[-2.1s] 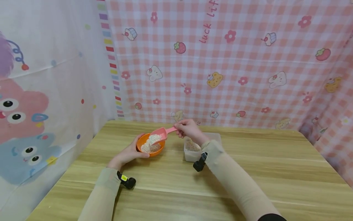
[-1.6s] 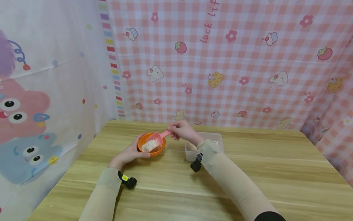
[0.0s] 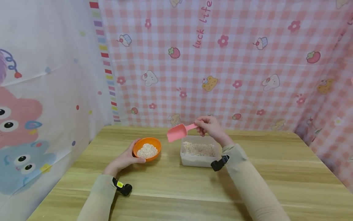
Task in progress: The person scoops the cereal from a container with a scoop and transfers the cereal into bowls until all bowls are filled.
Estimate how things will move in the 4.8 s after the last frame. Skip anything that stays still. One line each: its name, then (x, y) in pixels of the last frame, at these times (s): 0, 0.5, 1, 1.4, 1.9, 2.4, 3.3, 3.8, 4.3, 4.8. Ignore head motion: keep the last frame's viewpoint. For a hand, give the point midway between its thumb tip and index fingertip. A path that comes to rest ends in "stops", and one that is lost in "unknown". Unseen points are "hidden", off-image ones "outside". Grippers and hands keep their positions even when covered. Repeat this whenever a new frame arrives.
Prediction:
pink plastic scoop: (179, 131) (205, 135) (213, 137) (212, 139) (211, 140) (210, 142) (211, 145) (208, 148) (203, 150) (199, 149)
left hand: (144, 146) (144, 147) (143, 145) (151, 130) (185, 137) (187, 143) (187, 143) unknown
right hand: (192, 122) (218, 127) (226, 129) (225, 130) (223, 131) (223, 133) (218, 130) (218, 137) (215, 143) (211, 141)

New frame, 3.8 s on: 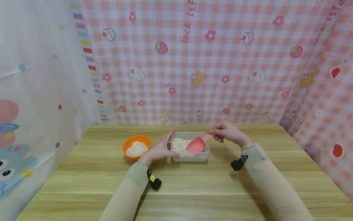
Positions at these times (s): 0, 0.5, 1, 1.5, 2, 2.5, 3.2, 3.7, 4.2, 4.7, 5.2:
pink plastic scoop: (198, 144) (194, 146) (190, 145) (185, 143) (185, 139) (191, 134) (198, 129) (197, 130) stops
right hand: (207, 132) (205, 138) (201, 137) (195, 133) (197, 131) (204, 129) (212, 125) stops

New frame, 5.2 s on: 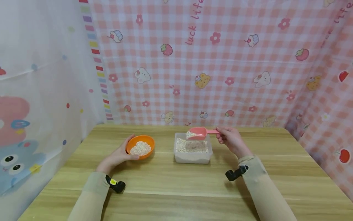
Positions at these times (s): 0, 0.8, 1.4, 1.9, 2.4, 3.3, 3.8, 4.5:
pink plastic scoop: (199, 133) (188, 128) (167, 130) (160, 132) (157, 134) (154, 135) stops
right hand: (213, 128) (201, 124) (180, 123) (174, 123) (170, 125) (165, 126) (160, 129) (160, 126)

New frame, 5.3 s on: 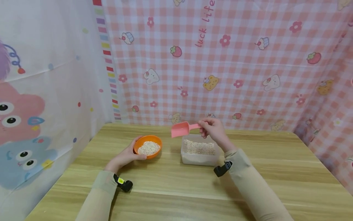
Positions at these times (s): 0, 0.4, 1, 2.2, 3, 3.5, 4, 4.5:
pink plastic scoop: (183, 129) (195, 131) (207, 134) (210, 135) (209, 137) (208, 139) stops
right hand: (196, 122) (209, 125) (221, 129) (225, 130) (223, 131) (222, 131) (222, 127) (219, 129)

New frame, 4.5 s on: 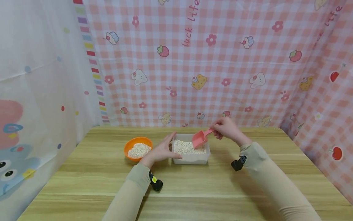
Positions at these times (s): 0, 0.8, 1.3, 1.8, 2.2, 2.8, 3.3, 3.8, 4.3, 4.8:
pink plastic scoop: (200, 139) (197, 142) (191, 141) (186, 141) (186, 142) (189, 139) (193, 136) stops
left hand: (178, 141) (179, 141) (179, 141) (178, 141) (179, 141) (178, 141) (179, 141) (173, 135) (146, 137) (136, 143)
right hand: (209, 128) (207, 134) (202, 133) (193, 132) (195, 134) (202, 133) (206, 130) stops

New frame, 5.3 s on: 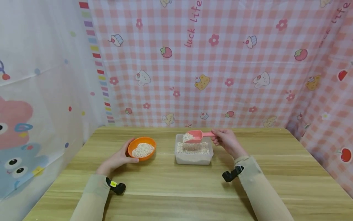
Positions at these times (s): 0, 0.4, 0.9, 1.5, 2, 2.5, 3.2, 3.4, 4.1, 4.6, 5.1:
pink plastic scoop: (195, 136) (195, 136) (189, 132) (170, 130) (157, 133) (148, 138) (141, 143) (140, 143) (151, 139) (165, 133) (192, 132)
right hand: (208, 130) (208, 130) (203, 127) (184, 123) (171, 125) (161, 128) (150, 132) (149, 132) (159, 127) (176, 123) (205, 124)

